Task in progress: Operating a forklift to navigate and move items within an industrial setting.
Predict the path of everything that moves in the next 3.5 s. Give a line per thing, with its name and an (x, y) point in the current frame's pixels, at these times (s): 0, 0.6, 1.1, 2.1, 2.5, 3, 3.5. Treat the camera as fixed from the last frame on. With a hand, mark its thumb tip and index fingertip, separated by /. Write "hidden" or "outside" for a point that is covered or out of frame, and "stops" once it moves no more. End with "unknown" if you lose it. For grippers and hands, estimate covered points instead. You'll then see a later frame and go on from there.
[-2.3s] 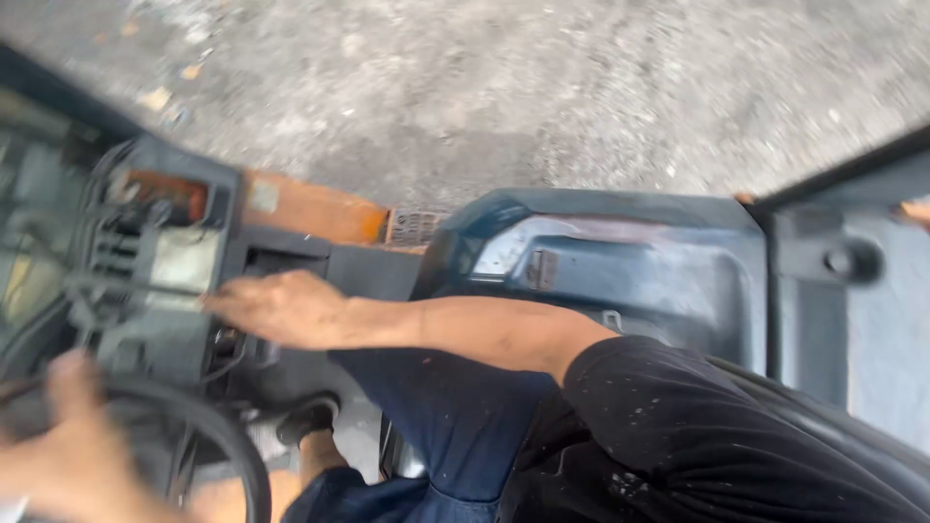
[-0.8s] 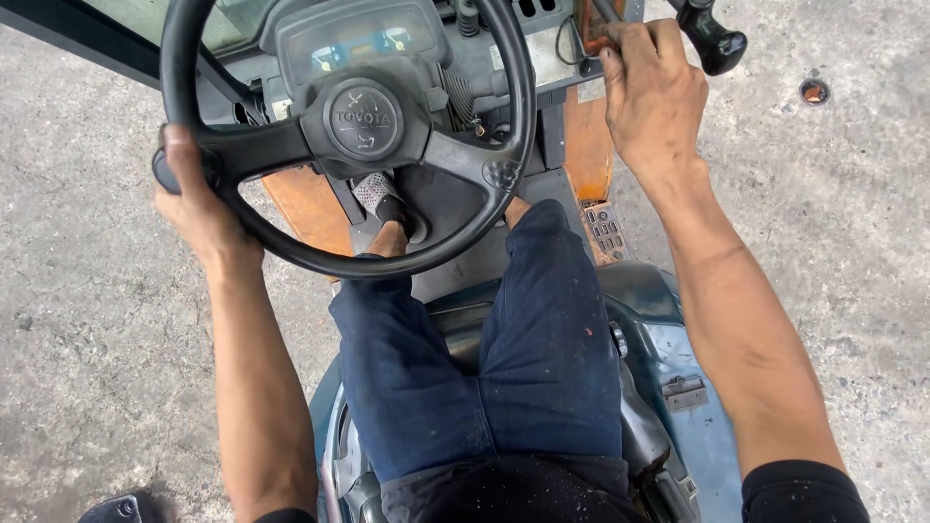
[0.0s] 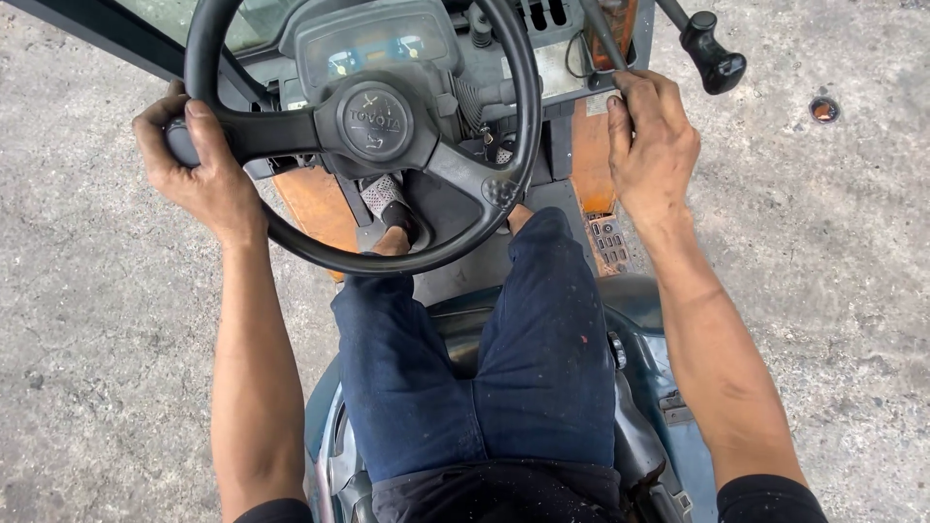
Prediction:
black steering wheel: (368, 110) (380, 116) (381, 115) (383, 112) (379, 108) (381, 106) (383, 90)
hydraulic lever with small black knob: (607, 44) (616, 54) (606, 38) (597, 33) (586, 31) (577, 32) (576, 24)
left hand: (194, 106)/(188, 102) (471, 236)/(455, 233) unknown
right hand: (615, 99)/(622, 76) (629, 98)/(619, 89) (629, 86)/(618, 79) (617, 76)/(606, 69) (608, 75)/(600, 66) (600, 74)/(591, 66) (600, 71)/(593, 65)

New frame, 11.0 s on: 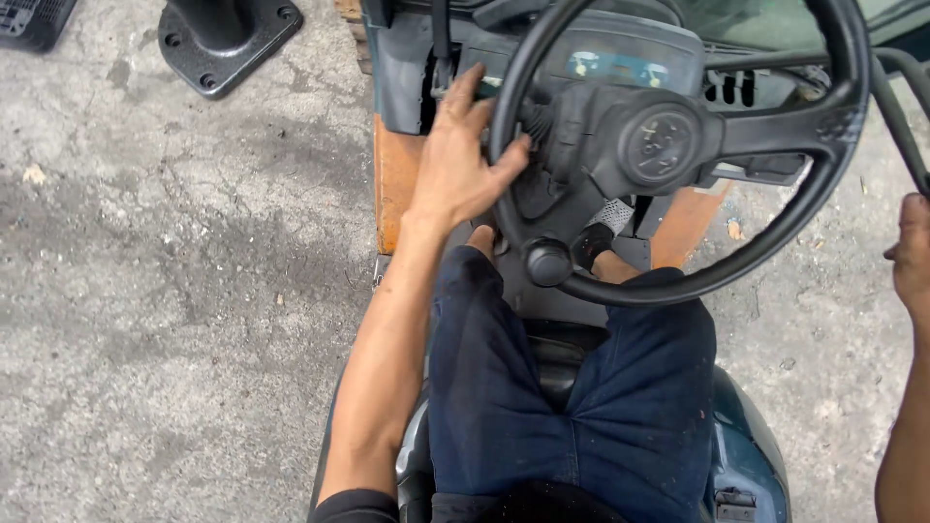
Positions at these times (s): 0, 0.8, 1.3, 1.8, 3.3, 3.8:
black steering wheel: (671, 134) (544, 123) (531, 114) (529, 115) (526, 115) (552, 124)
hydraulic lever with small black knob: (904, 145) (814, 141) (784, 128) (790, 134) (792, 128) (829, 148)
short black direction lever: (494, 102) (418, 129) (407, 127) stops
left hand: (522, 143)/(491, 98) (406, 120)/(387, 142) (398, 123)/(386, 146) (395, 119)/(384, 150) (384, 125)/(380, 135) (397, 144)/(397, 150)
right hand: (898, 210)/(906, 200) (808, 185)/(822, 180) (773, 181)/(791, 172) (778, 189)/(794, 180) (787, 188)/(801, 177) (827, 196)/(831, 185)

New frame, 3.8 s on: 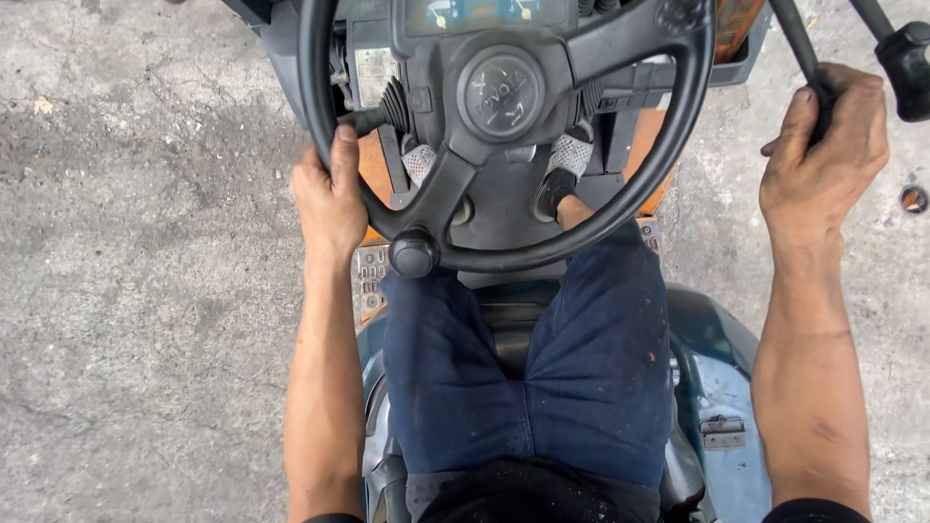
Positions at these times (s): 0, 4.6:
black steering wheel: (503, 83) outside
hydraulic lever with small black knob: (804, 51) outside

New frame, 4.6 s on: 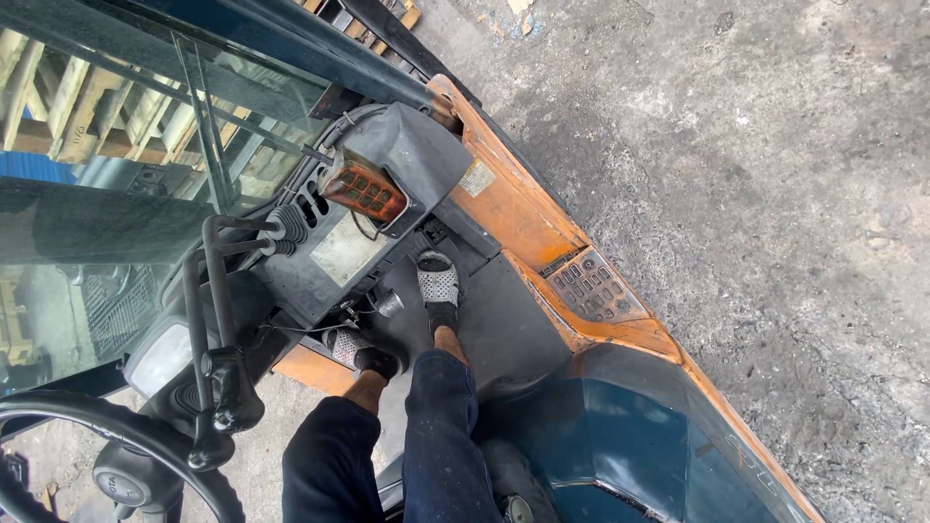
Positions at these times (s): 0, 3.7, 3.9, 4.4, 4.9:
black steering wheel: (102, 487) (102, 487) (102, 487) outside outside

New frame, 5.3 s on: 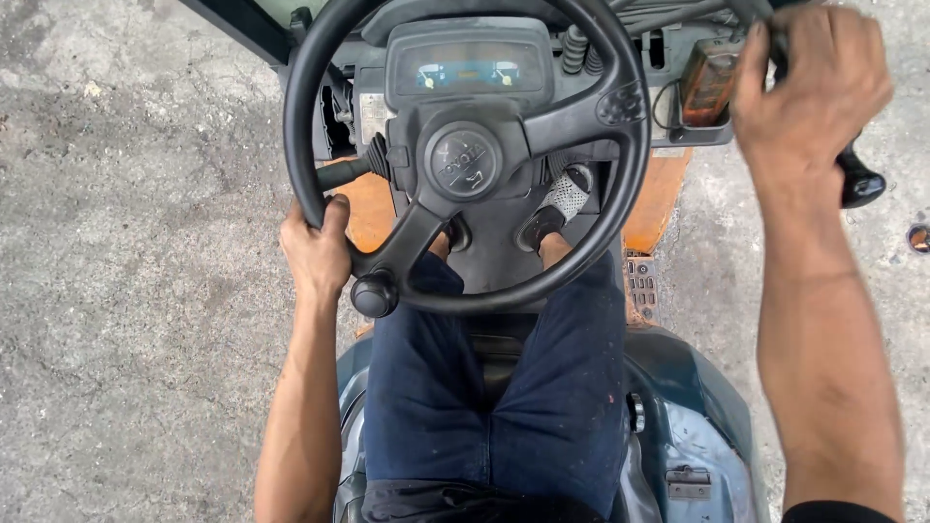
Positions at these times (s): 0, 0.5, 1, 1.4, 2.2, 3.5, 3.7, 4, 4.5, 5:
black steering wheel: (465, 150) (460, 159) (468, 130) (453, 119) (479, 112) (464, 85) (465, 90) (474, 90) (452, 126) (478, 97)
hydraulic lever with small black knob: (763, 29) (750, 69) (725, 104) (697, 129) (722, 113) (704, 106) (706, 107) (712, 108) (688, 125) (716, 106)
short black direction lever: (341, 171) (327, 148) (330, 126) (330, 126) (330, 126) (330, 126) (330, 126) (330, 126) (330, 126) (348, 137)
left hand: (341, 201)/(336, 214) (340, 215)/(277, 128) (348, 194)/(286, 145) (335, 177)/(294, 131) (372, 185)/(349, 160) (364, 169)/(346, 149) (361, 169)/(342, 148) (366, 167)/(344, 143) (342, 174)/(297, 117) (343, 139)/(335, 149)
right hand: (776, 54)/(781, 60) (757, 126)/(762, 112) (713, 191)/(722, 172) (686, 204)/(693, 185) (713, 184)/(716, 174) (693, 176)/(697, 161) (696, 176)/(700, 162) (702, 177)/(705, 163) (687, 190)/(690, 177) (709, 188)/(710, 176)

